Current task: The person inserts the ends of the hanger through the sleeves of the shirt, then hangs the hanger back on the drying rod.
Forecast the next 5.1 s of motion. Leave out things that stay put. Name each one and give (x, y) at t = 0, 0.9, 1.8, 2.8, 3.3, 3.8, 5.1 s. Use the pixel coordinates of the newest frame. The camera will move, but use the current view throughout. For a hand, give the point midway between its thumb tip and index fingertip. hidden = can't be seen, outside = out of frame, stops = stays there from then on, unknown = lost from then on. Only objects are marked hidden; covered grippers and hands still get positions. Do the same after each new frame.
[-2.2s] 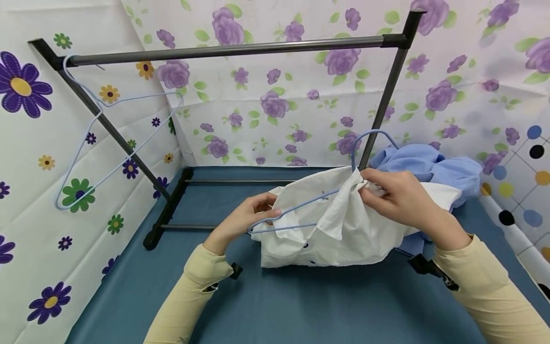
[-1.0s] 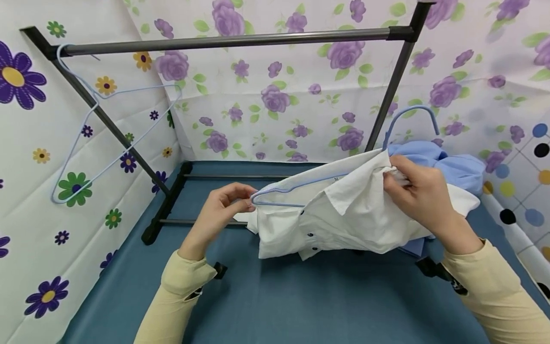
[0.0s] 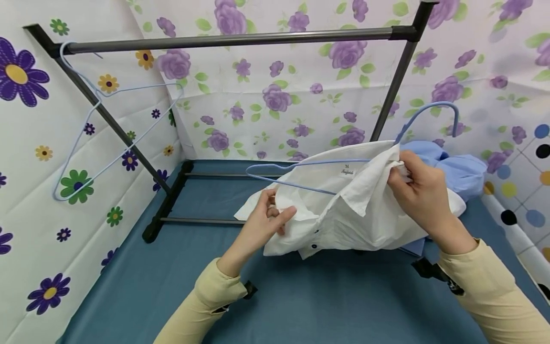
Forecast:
white button-up shirt: (352, 210) (347, 207) (333, 210) (338, 203) (340, 205) (340, 210) (331, 235)
light blue wire hanger: (380, 168) (386, 165) (379, 176) (370, 165) (378, 166) (378, 173) (337, 209)
left hand: (287, 199) (258, 195) (239, 190) (266, 216) (295, 232) (262, 205) (265, 230)
right hand: (385, 164) (395, 165) (381, 187) (374, 170) (386, 169) (386, 175) (346, 206)

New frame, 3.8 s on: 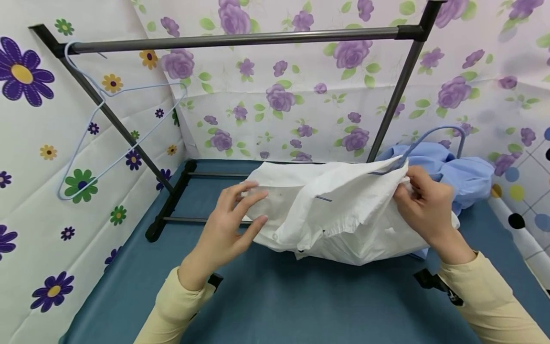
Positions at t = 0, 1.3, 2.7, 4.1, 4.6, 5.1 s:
white button-up shirt: (344, 212) (334, 238) (337, 233) (324, 237) (329, 238) (332, 241)
light blue wire hanger: (382, 175) (341, 211) (308, 192) (289, 186) (300, 184) (312, 189)
left hand: (265, 206) (267, 231) (245, 209) (223, 205) (240, 203) (236, 214)
right hand: (391, 177) (350, 208) (388, 208) (375, 198) (399, 195) (394, 217)

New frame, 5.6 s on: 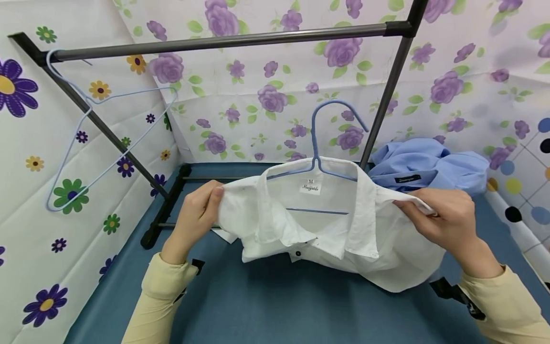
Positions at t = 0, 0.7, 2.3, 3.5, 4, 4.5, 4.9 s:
white button-up shirt: (331, 237) (331, 237) (359, 160) (356, 162) (299, 168) (296, 178) (297, 190)
light blue wire hanger: (315, 178) (327, 180) (344, 88) (306, 9) (207, 47) (241, 71) (287, 103)
left hand: (225, 193) (223, 210) (225, 186) (213, 142) (164, 163) (180, 177) (202, 176)
right hand: (395, 205) (407, 205) (363, 207) unknown

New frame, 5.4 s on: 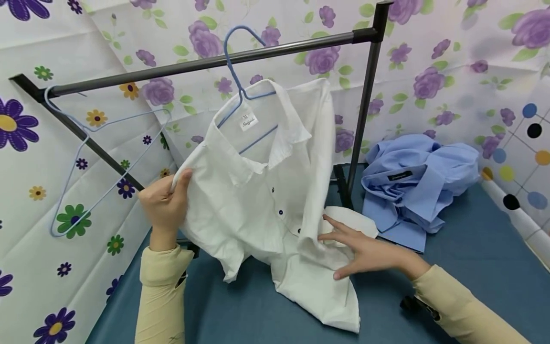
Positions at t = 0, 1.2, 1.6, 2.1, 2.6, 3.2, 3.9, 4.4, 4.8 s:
white button-up shirt: (271, 196) (279, 167) (287, 184) (296, 181) (308, 186) (311, 191) (311, 182) (307, 186) (307, 186)
light blue wire hanger: (247, 107) (237, 78) (277, 94) (300, 90) (333, 98) (336, 101) stops
left hand: (183, 188) (201, 177) (225, 180) (252, 177) (283, 181) (295, 190) (341, 216) (343, 215) (354, 209)
right hand: (321, 253) (331, 138) (315, 153) (323, 187) (327, 202) (323, 210) unknown

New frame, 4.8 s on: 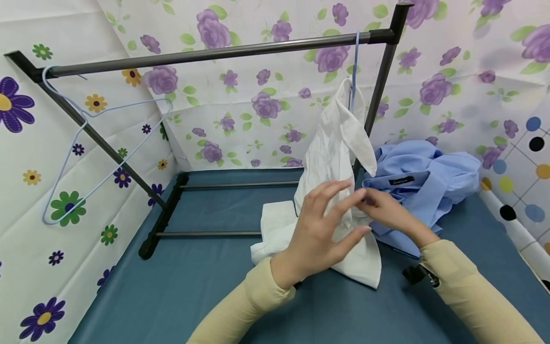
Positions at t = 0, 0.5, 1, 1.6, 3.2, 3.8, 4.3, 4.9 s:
light blue button-up shirt: (419, 183) (419, 183) (419, 183) (412, 193) (450, 176) hidden hidden (262, 184)
left hand: (361, 212) (423, 236) (390, 189) (386, 192) (435, 190) (481, 167) (305, 159) (273, 187)
right hand: (346, 197) (389, 155) (422, 151) (415, 191) (430, 194) unknown

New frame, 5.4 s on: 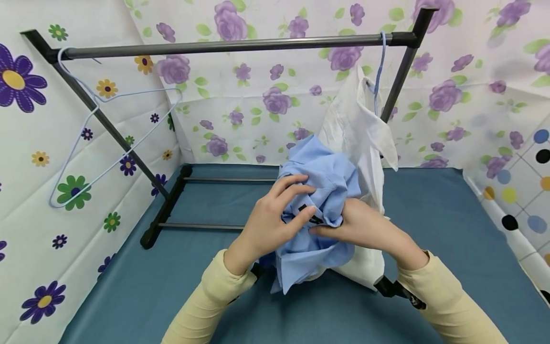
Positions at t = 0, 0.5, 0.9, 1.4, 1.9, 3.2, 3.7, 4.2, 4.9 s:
light blue button-up shirt: (314, 205) (309, 220) (308, 230) (300, 232) (299, 231) (271, 190) (261, 161) (260, 175) (263, 232)
left hand: (310, 201) (314, 221) (302, 219) (276, 209) (269, 224) (197, 114) unknown
right hand: (308, 217) (309, 231) (311, 225) (304, 237) (304, 244) (328, 114) (341, 63) (342, 78) (313, 156)

